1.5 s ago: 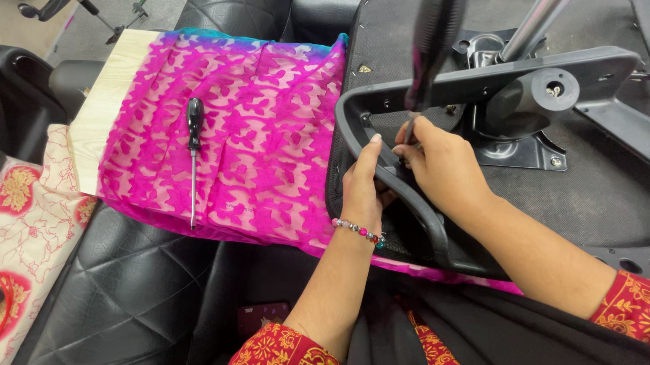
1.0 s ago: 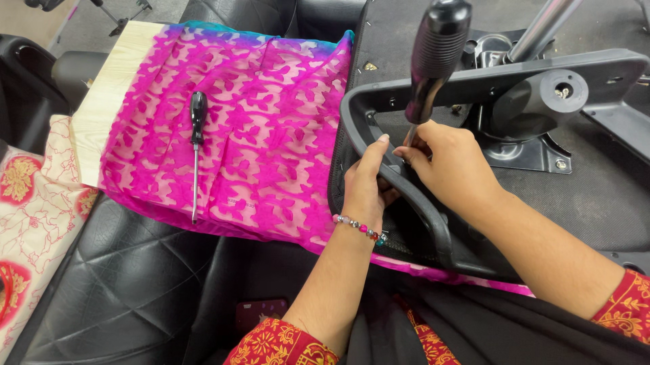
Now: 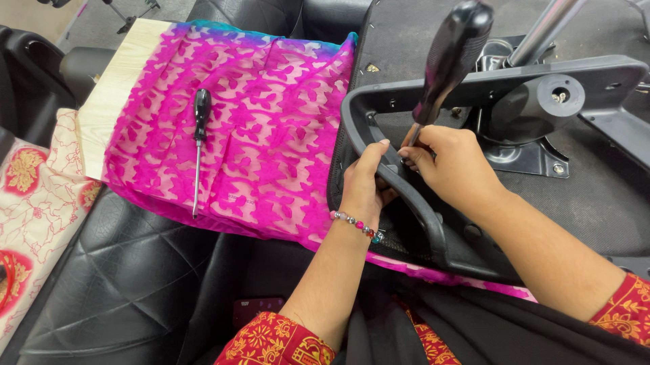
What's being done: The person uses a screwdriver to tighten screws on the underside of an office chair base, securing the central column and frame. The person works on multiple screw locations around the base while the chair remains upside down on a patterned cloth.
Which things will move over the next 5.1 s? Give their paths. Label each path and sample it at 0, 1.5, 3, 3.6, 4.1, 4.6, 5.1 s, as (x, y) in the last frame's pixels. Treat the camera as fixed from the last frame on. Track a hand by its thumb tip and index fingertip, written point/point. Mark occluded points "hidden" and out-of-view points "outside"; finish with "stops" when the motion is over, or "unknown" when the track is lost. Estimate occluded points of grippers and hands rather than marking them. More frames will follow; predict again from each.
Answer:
large black-handled screwdriver: (439, 83) (382, 94) (431, 83) (413, 99) (432, 81) (421, 82) (449, 76)
right hand: (405, 152)/(407, 146) (394, 157)/(402, 146) (404, 147)/(411, 139) (395, 150)/(403, 138) (407, 139)/(404, 138) (398, 143)/(414, 138) (409, 134)/(411, 120)

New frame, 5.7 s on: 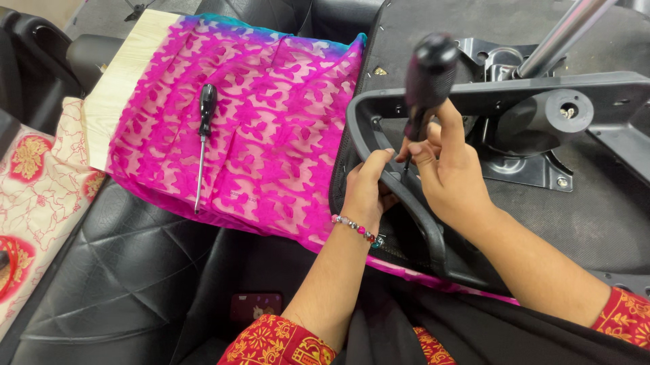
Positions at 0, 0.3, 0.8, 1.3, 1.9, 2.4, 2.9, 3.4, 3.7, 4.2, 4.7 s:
large black-handled screwdriver: (422, 103) (457, 89) (428, 105) (431, 106) (432, 100) (429, 105) (422, 95) (411, 112) (415, 126) (417, 137) (422, 104)
left hand: (388, 150)/(397, 154) (389, 150)/(398, 155) (389, 154)/(403, 150) (387, 154)/(398, 157) (385, 150)/(400, 154) (385, 150)/(400, 155) (383, 153)/(401, 149) (378, 152)/(397, 152) stops
right hand: (414, 144)/(434, 91) (449, 115)/(440, 103) (412, 136)/(402, 117) (398, 135)/(408, 122) (415, 135)/(404, 125) (395, 118)/(411, 118) (416, 127)/(391, 115) (401, 147)/(402, 129) (394, 151)/(404, 129) (381, 175)/(386, 152) (382, 146)/(408, 163)

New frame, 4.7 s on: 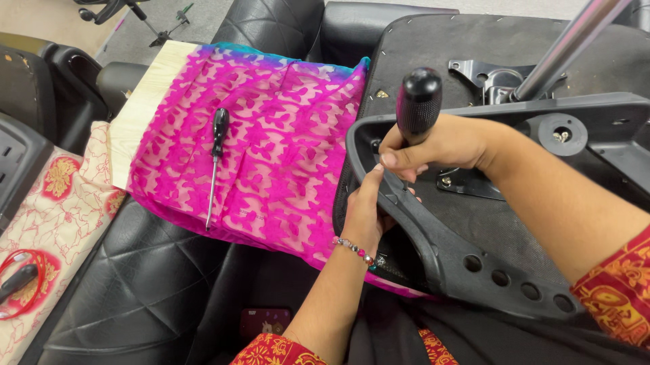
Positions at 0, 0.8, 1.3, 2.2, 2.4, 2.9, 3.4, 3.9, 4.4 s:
large black-handled screwdriver: (416, 124) (405, 127) (419, 118) (420, 115) (420, 110) (380, 128) (393, 133) (415, 147) (413, 145)
right hand: (378, 164)/(405, 180) (376, 149)/(381, 158) (400, 156)/(392, 152) (380, 146)/(396, 171) (373, 117)/(405, 151) (373, 166)/(363, 161) (364, 170)/(385, 187) (378, 137)/(385, 158) (380, 182)/(381, 185)

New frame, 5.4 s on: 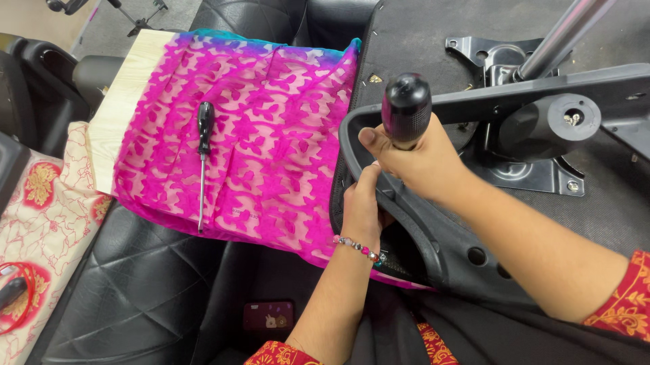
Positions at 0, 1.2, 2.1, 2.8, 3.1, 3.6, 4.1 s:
large black-handled screwdriver: (405, 128) (389, 125) (394, 155) (394, 126) (388, 134) (477, 118) (492, 209)
black plastic loop armrest: (482, 103) (482, 105) (481, 104) (483, 104) (483, 103) (461, 109) (482, 108)
right hand: (363, 137)/(380, 160) (356, 163)/(388, 175) (363, 188)/(350, 172) (354, 164)/(379, 179) (350, 156)/(366, 159) (427, 104)/(423, 133) (430, 202)/(419, 174)

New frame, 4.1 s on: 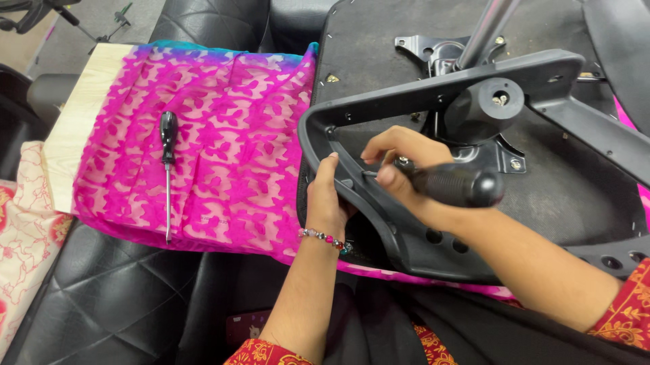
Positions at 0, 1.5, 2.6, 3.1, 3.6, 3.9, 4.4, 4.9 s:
large black-handled screwdriver: (432, 180) outside outside outside outside outside outside outside
black plastic loop armrest: (427, 98) (425, 107) (449, 124) stops
small metal screw: hidden hidden (517, 97) (518, 95) (522, 96) (527, 99) (526, 92) (449, 165)
left hand: (333, 155)/(353, 161) (361, 185)/(354, 176) (505, 89)/(514, 81) (519, 99)/(513, 93) (516, 96)/(511, 95) (522, 107)/(512, 105) (522, 89)/(511, 93) (451, 164)/(444, 164)
right hand: (376, 177)/(371, 157) (543, 206)/(518, 192) (648, 131)/outside outside outside outside outside outside

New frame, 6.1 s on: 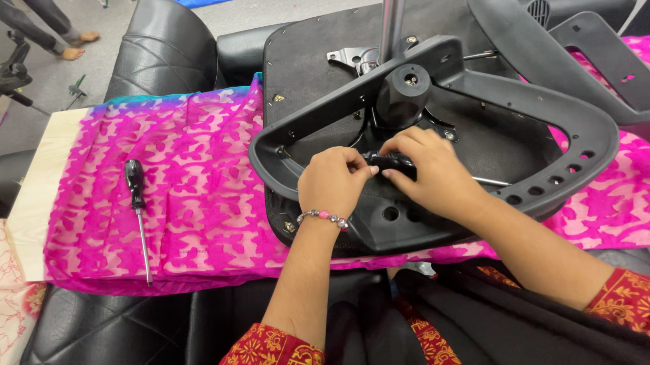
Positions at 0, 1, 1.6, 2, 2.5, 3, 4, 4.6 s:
large black-handled screwdriver: (406, 167) (445, 185) stops
left hand: (376, 168)/(365, 173) (371, 166)/(364, 170) (375, 205)/(364, 199) (361, 201)/(361, 190) (351, 200)/(344, 193) (349, 197)/(351, 194) (367, 202)/(356, 194) (374, 205)/(378, 198)
right hand: (388, 178)/(387, 152) (376, 175)/(375, 164) (372, 191)/(376, 189) (370, 194)/(371, 190) (364, 201)/(364, 193) (364, 199)/(368, 192) (378, 187)/(385, 189) (389, 192)/(394, 194)

